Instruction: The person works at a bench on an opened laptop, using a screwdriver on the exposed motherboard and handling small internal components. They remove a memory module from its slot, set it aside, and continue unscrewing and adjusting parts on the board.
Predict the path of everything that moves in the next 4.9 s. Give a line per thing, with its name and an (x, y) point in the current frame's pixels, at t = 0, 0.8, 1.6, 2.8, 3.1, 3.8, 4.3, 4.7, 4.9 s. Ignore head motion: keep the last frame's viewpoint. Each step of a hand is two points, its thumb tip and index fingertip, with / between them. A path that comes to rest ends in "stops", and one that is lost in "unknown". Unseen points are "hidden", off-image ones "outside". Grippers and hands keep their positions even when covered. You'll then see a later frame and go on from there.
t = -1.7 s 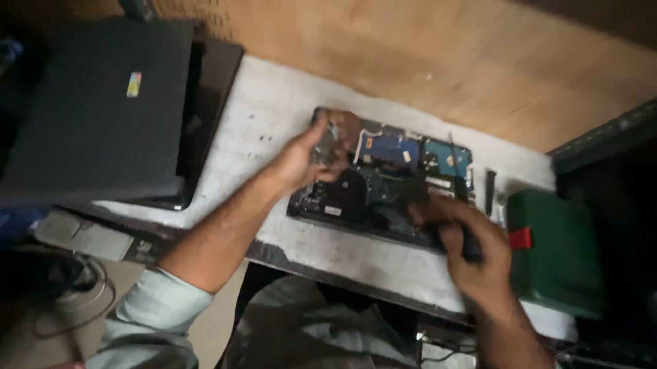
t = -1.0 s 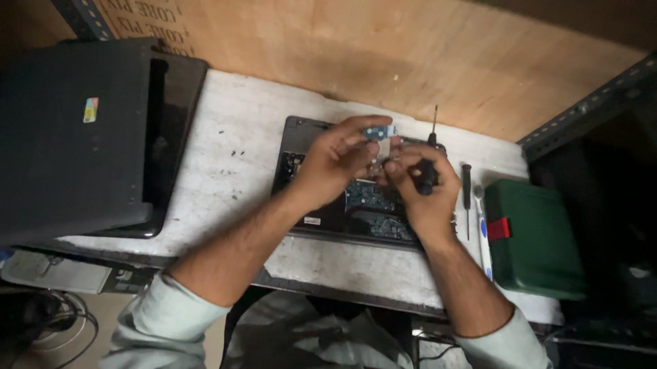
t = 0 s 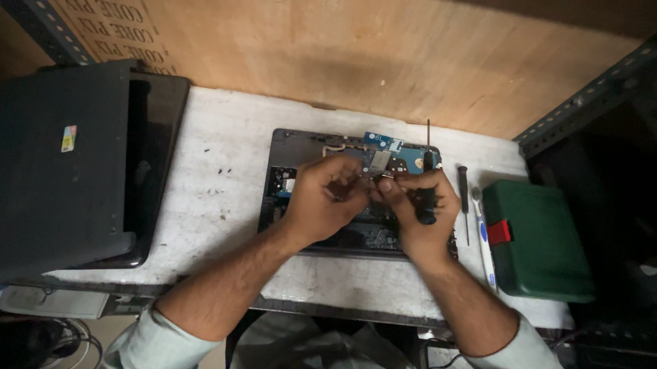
small blue circuit board: (381, 158) (379, 158) (406, 177) (393, 190) (404, 190) (362, 170) (341, 127) stops
black-handled screwdriver: (428, 172) (426, 169) (433, 194) (427, 197) (433, 200) (427, 190) (382, 241) (347, 260) (347, 259)
left hand: (365, 186)/(362, 177) (363, 184)/(359, 180) (370, 201)/(377, 179) (362, 195)/(365, 184) (366, 194)/(369, 184) (332, 163)/(338, 157) (307, 137)/(313, 127) (305, 136)/(314, 126) (311, 133)/(315, 128)
right hand: (388, 183)/(403, 187) (388, 181)/(401, 184) (406, 215)/(421, 202) (382, 209)/(406, 213) (390, 210)/(416, 209) (409, 191)/(405, 177) (366, 247)/(358, 234) (331, 268)/(329, 255) (331, 268)/(329, 254)

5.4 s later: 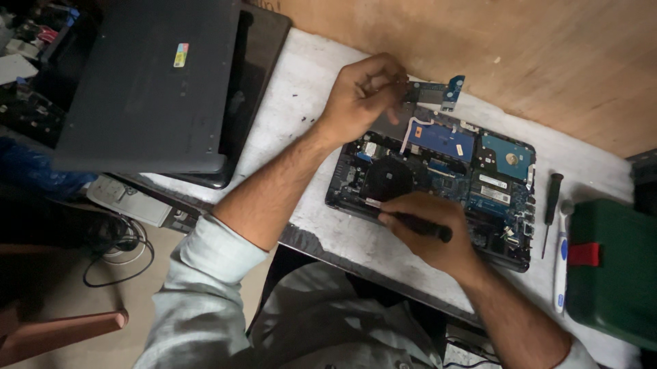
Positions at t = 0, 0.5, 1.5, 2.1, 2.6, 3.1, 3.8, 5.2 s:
small blue circuit board: (431, 92) (435, 94) (435, 111) (456, 150) (455, 144) (447, 144) (447, 161) (443, 155)
black-handled screwdriver: (404, 218) (401, 221) (524, 183) (501, 173) (501, 177) (510, 179) (509, 186) (503, 177)
left hand: (399, 87)/(403, 85) (399, 89)/(405, 87) (402, 108)/(404, 102) (420, 148)/(436, 137) (422, 144)/(427, 134) (424, 145)/(432, 133) (419, 142)/(432, 133) (418, 141)/(428, 130)
right hand: (385, 220)/(385, 208) (384, 222)/(386, 210) (515, 179)/(505, 155) (482, 171)/(481, 149) (465, 165)/(476, 167) (470, 160)/(485, 157) (476, 168)/(480, 187) (468, 163)/(474, 176)

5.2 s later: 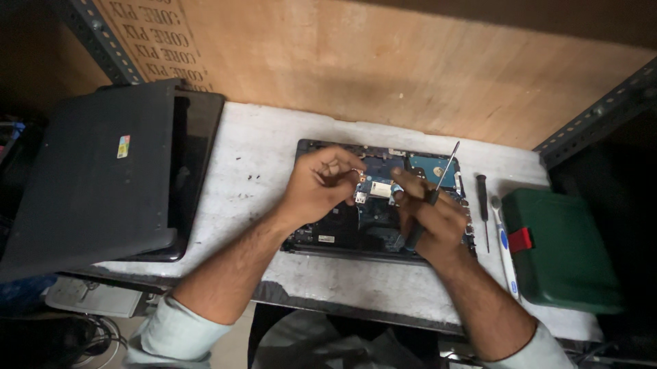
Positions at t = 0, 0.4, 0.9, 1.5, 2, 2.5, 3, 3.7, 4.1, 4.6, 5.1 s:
small blue circuit board: (379, 190) (379, 190) (384, 186) (315, 114) (298, 144) hidden hidden hidden hidden hidden hidden
black-handled screwdriver: (432, 198) (431, 195) (435, 191) (392, 235) (337, 244) (379, 220) (377, 223) (380, 223) (388, 225) (399, 240) (344, 259)
left hand: (356, 181)/(361, 170) (356, 181)/(362, 169) (364, 175)/(367, 167) (290, 87)/(297, 87) (309, 98)/(308, 108) (312, 208)/(300, 185) (321, 204)/(314, 181) (315, 225)/(312, 200) (305, 228)/(301, 205) stops
right hand: (401, 192)/(408, 202) (400, 196)/(404, 201) (403, 194)/(405, 190) (360, 229)/(363, 221) (330, 280)/(328, 257) (356, 229)/(361, 214) (354, 234)/(356, 218) (358, 233)/(357, 217) (380, 229)/(357, 212) (367, 229)/(362, 223) (326, 257)/(328, 248)

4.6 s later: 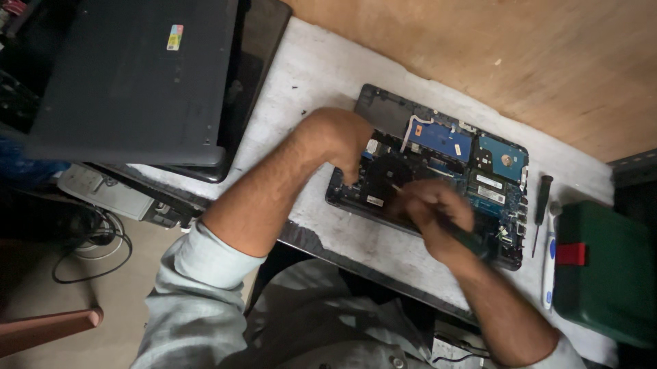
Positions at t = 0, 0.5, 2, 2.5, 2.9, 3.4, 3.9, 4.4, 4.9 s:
small blue circuit board: hidden hidden hidden (402, 124) (411, 138) (430, 149) (433, 140) (443, 133) (437, 158)
black-handled screwdriver: (441, 220) (379, 224) (395, 216) (437, 216) (425, 207) (468, 194) (470, 190) (478, 189) (480, 193)
left hand: (344, 183)/(349, 158) (339, 182)/(345, 158) (341, 192)/(352, 162) (427, 135)/(405, 117) (436, 142)/(410, 141) (409, 131)/(427, 122) (424, 121)/(430, 119) (433, 154)/(444, 124) (416, 153)/(446, 149)
right hand: (409, 200)/(407, 193) (361, 217)/(366, 209) (382, 207)/(386, 202) (410, 191)/(427, 195) (393, 190)/(420, 193) (438, 164)/(458, 176) (443, 160)/(461, 170) (451, 158)/(462, 170) (447, 162)/(438, 161)

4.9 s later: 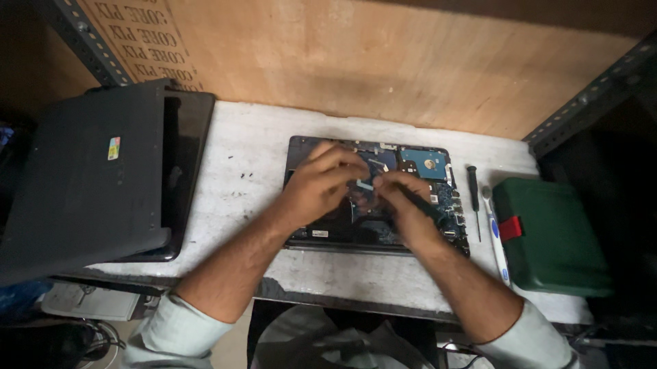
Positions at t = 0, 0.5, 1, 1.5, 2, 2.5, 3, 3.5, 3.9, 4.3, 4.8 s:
small blue circuit board: (366, 181) (375, 163) (373, 175) (365, 171) (362, 163) (367, 167) (371, 166) (356, 186) (353, 189) (353, 190) (265, 116)
black-handled screwdriver: (416, 200) (407, 194) (415, 194) (414, 189) (413, 192) (413, 193) (411, 191) (400, 212) (396, 217) (398, 218) (359, 253)
left hand: (346, 183)/(364, 173) (356, 172)/(357, 163) (352, 171)/(361, 157) (352, 169)/(361, 152) (350, 167)/(354, 147) (353, 176)/(359, 149) (351, 178)/(364, 144) (352, 169)/(354, 161) (349, 171)/(349, 170) (350, 173)/(349, 173) (244, 85)/(250, 84)
right hand: (379, 182)/(372, 183) (383, 172)/(375, 179) (390, 175)/(368, 170) (379, 182)/(378, 163) (380, 181)/(375, 165) (379, 181)/(377, 167) (381, 181)/(378, 171) (370, 199)/(367, 186) (365, 200)/(363, 186) (372, 203)/(366, 188) (338, 235)/(332, 212)

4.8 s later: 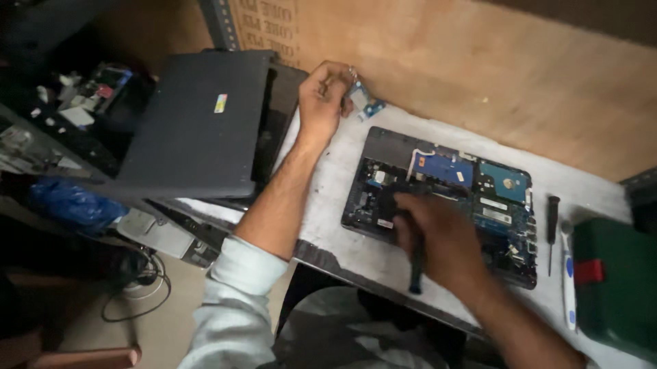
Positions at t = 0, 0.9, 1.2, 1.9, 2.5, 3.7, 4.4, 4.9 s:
small blue circuit board: (361, 98) (392, 146) (425, 175) (400, 172) (361, 200) stops
black-handled screwdriver: (417, 246) (331, 183) stops
left hand: (351, 66)/(358, 65) (399, 116)/(405, 106) (416, 185)/(424, 171) (398, 163)/(410, 151) (360, 194)/(369, 186) (359, 197)/(364, 188) stops
right hand: (401, 224)/(401, 200) (410, 163)/(403, 149) (443, 163)/(431, 164) (416, 175)/(413, 160) (459, 159)/(422, 159) (449, 161)/(416, 160) (404, 183)/(399, 179) (402, 186)/(398, 183)

